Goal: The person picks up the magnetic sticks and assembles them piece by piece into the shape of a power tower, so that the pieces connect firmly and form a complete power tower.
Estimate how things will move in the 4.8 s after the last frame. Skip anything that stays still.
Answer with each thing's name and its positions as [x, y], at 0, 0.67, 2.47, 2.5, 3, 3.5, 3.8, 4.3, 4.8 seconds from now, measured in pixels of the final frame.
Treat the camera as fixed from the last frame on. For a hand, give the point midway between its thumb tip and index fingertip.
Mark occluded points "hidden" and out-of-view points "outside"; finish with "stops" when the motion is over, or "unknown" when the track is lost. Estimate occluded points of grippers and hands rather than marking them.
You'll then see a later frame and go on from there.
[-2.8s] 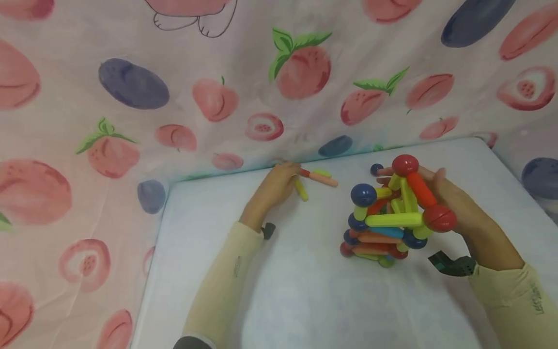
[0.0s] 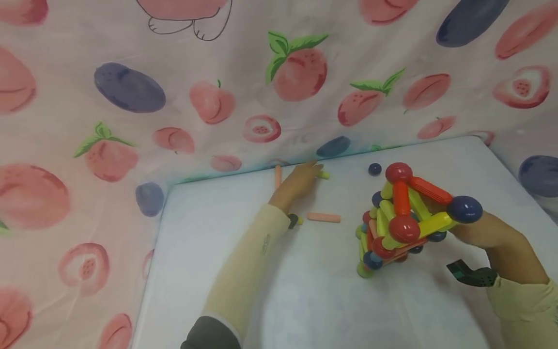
magnetic stick and ball tower: hidden [364, 217] [371, 203] [371, 203] [369, 210] [376, 207] [376, 208] [375, 208] [370, 207]
red magnetic stick: hidden [352, 190] [377, 182] [377, 182] [381, 192] [395, 191] [395, 192] [393, 193] [384, 191]
red magnetic stick: hidden [382, 186] [371, 160] [371, 159] [371, 164] [371, 169] [371, 170] [370, 169] [362, 167]
short lime magnetic stick: [323, 174] [344, 176] [399, 169] [400, 169] [393, 172] [404, 173] [405, 174] [402, 174] [396, 171]
peach magnetic stick: [323, 217] hidden [339, 147] [347, 148] [371, 158] [395, 166] [396, 166] [392, 166] [378, 162]
yellow magnetic stick: [299, 220] [299, 220] [299, 220] [299, 220] [299, 220] [295, 222] [296, 219] [328, 211] [330, 212]
left hand: [319, 176] [343, 175] [338, 156] [344, 156] [368, 175] [300, 210] [296, 219] [333, 215] [338, 217]

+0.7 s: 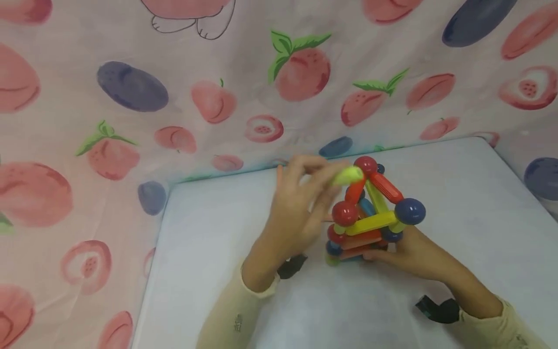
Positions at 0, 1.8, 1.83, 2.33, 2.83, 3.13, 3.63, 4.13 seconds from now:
magnetic stick and ball tower: [366, 218] [373, 204] [374, 204] [372, 211] [379, 208] [379, 209] [377, 209] [373, 208]
red magnetic stick: [355, 191] [380, 183] [380, 183] [384, 193] [398, 192] [398, 193] [396, 194] [387, 193]
red magnetic stick: [385, 187] [374, 160] [374, 160] [374, 165] [373, 170] [374, 171] [373, 170] [365, 167]
short lime magnetic stick: [347, 176] [402, 170] [403, 170] [396, 172] [408, 174] [408, 175] [406, 175] [400, 172]
peach magnetic stick: hidden [342, 147] [351, 148] [374, 159] [398, 167] [399, 167] [396, 167] [381, 162]
yellow magnetic stick: [277, 218] [277, 218] [277, 218] [277, 218] [296, 223] [298, 220] [330, 212] [332, 212]
left hand: [345, 176] [341, 157] [347, 157] [371, 175] [301, 210] [298, 219] [335, 215] [340, 217]

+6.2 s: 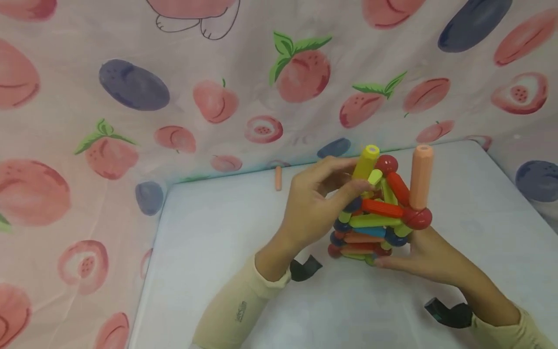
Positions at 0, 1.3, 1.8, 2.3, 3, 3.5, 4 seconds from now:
magnetic stick and ball tower: [375, 218] hidden [366, 204] [357, 215] [359, 207] stops
red magnetic stick: [398, 188] hidden [374, 165] [355, 183] [363, 167] [364, 165] [360, 168]
red magnetic stick: [382, 208] hidden [394, 177] [378, 195] [387, 175] stops
short lime magnetic stick: [373, 179] hidden [368, 188] [353, 213] [362, 193] stops
peach magnetic stick: [421, 177] hidden [396, 141] [370, 162] [384, 143] stops
yellow magnetic stick: [364, 167] hidden [409, 176] [393, 204] [403, 174] [400, 173] [398, 172]
peach magnetic stick: [278, 178] [326, 133] [363, 148] [339, 178] [352, 151] [356, 147] [353, 151]
left hand: [366, 179] [329, 148] [359, 165] [342, 191] [352, 171] [353, 166] [347, 179]

